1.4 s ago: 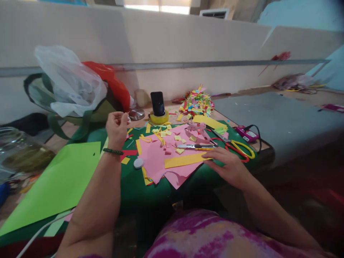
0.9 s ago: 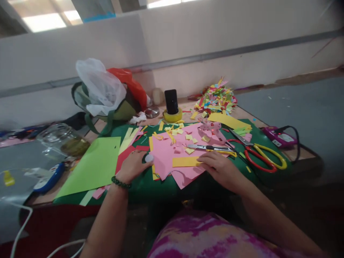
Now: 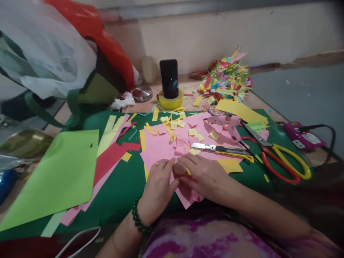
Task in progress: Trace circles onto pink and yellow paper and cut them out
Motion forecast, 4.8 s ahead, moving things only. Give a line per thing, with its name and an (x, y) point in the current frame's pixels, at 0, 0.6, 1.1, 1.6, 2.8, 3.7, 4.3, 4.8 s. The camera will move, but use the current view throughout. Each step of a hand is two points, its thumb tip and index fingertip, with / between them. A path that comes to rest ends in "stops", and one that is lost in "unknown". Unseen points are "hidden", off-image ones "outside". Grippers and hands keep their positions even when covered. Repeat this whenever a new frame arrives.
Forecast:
left hand: (176, 176)/(177, 162) (172, 176)/(176, 175) (171, 176)/(176, 177) (171, 176)/(177, 172) (167, 189)/(176, 181) (167, 183)/(175, 176) (167, 185)/(174, 175) (169, 177)/(175, 171)
right hand: (183, 174)/(180, 168) (180, 171)/(178, 166) (180, 170)/(177, 166) (180, 168)/(177, 166) (190, 173)/(179, 168) (183, 172)/(179, 169) stops

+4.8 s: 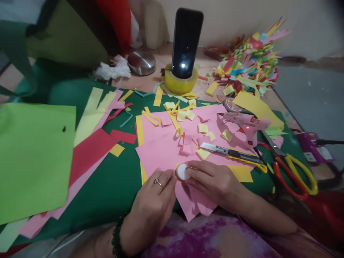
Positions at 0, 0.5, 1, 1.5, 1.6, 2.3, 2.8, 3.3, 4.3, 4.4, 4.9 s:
white bottle cap: (183, 172) (188, 167) (192, 173) (197, 177) (194, 174) (184, 167) (183, 165) (182, 166) (185, 167) (184, 167) (181, 164)
wide yellow paper offcut: (257, 109) (257, 109) (257, 109) (257, 109) (257, 109) (257, 109) (257, 109) (257, 109) (264, 101) (268, 103) (269, 101)
left hand: (173, 184)/(181, 176) (171, 187)/(190, 173) (192, 187)/(193, 175) (196, 189)/(198, 179) (193, 185)/(196, 180) (183, 176)/(185, 168) (185, 174)/(184, 164) (185, 175)/(183, 163) (187, 176)/(185, 167) (187, 176)/(185, 167) (178, 173)/(182, 171)
right hand: (190, 179)/(186, 174) (189, 178)/(185, 175) (305, 163)/(289, 158) (341, 163)/(319, 142) (308, 158)/(289, 147) (250, 160)/(239, 164) (330, 152)/(308, 146) (264, 123)/(264, 117) (283, 118)/(284, 114) (280, 130)/(277, 129) (284, 125)/(283, 119)

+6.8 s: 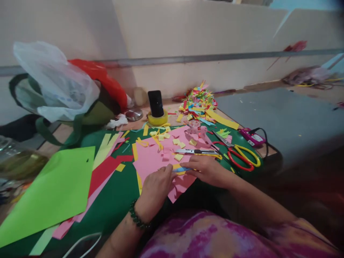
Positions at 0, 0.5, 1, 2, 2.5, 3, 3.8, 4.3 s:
white bottle cap: (171, 169) (167, 171) (166, 170) (166, 171) (165, 170) (166, 169) (166, 174) (165, 175)
light blue pen: (182, 170) (182, 175) (215, 149) (160, 156) (166, 155) (182, 176) (168, 187) (198, 164)
left hand: (170, 176)/(171, 172) (167, 181)/(171, 179) (169, 183)/(174, 184) (176, 179)/(173, 175) (174, 177)/(173, 176) (168, 171)/(168, 181) (175, 163)/(168, 171) (172, 167)/(164, 176)
right hand: (184, 171)/(179, 167) (185, 176)/(188, 176) (215, 157)/(209, 150) (153, 158)/(161, 163) (159, 154)/(166, 161) (174, 175)/(174, 179) (162, 185)/(162, 186) (189, 163)/(188, 165)

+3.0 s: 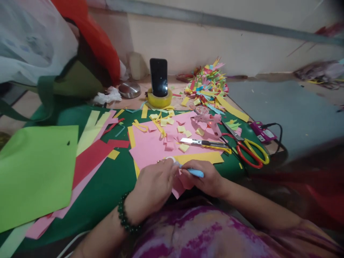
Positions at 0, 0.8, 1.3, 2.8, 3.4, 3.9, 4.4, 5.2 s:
white bottle cap: (171, 161) (171, 167) (171, 168) (176, 166) (171, 162) (182, 162) stops
light blue pen: (192, 171) (174, 182) (215, 160) (239, 161) (211, 162) (213, 168) (194, 166) (195, 166)
left hand: (175, 164)/(172, 174) (184, 155)/(173, 163) (180, 159)/(169, 169) (173, 164)/(172, 154) (171, 165)/(168, 162) (184, 170)/(181, 158) (175, 172)/(174, 170) (175, 171)/(175, 169)
right hand: (183, 170)/(181, 173) (168, 181)/(167, 180) (204, 158)/(202, 161) (235, 159)/(233, 158) (199, 163)/(191, 163) (198, 169)/(190, 167) (183, 168)/(182, 161) (184, 164)/(182, 162)

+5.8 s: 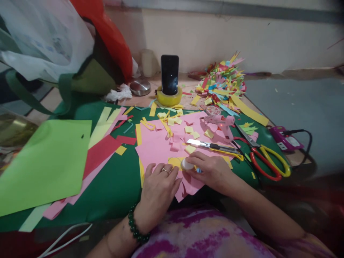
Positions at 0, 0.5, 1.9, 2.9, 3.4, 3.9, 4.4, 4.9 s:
light blue pen: (200, 170) (199, 168) (223, 174) (193, 149) (190, 146) (212, 174) (189, 184) (228, 190)
left hand: (178, 175)/(179, 171) (177, 176)/(178, 168) (202, 185)/(194, 168) (188, 188)/(190, 181) (188, 187)/(188, 187) (193, 176)/(188, 176) (203, 167)/(190, 170) (203, 168)/(189, 172)
right hand: (187, 168)/(187, 164) (187, 167)/(186, 163) (255, 151)/(227, 168) (183, 148)/(188, 154) (180, 147)/(187, 151) (203, 171)/(201, 173) (184, 181)/(183, 180) (213, 182)/(204, 180)

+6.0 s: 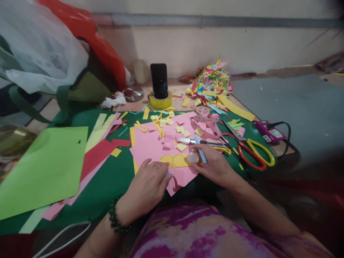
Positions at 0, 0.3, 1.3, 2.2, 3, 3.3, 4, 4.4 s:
white bottle cap: (192, 158) (187, 156) (178, 161) (180, 160) (180, 161) (180, 161) (179, 159) (175, 158)
light blue pen: (200, 152) (194, 150) (184, 154) (198, 162) (200, 159) (205, 164) (216, 154) (184, 149)
left hand: (169, 174)/(171, 168) (169, 174)/(171, 174) (174, 172)/(175, 170) (179, 163)/(176, 168) (181, 165)/(175, 170) (181, 168)/(176, 171) (177, 175)/(176, 179) (166, 180)/(166, 183)
right hand: (193, 160)/(190, 149) (190, 159)/(185, 150) (180, 161)/(174, 155) (191, 160)/(192, 165) (195, 156)/(193, 162) (197, 161)/(195, 166) (205, 156)/(199, 150) (174, 163)/(175, 151)

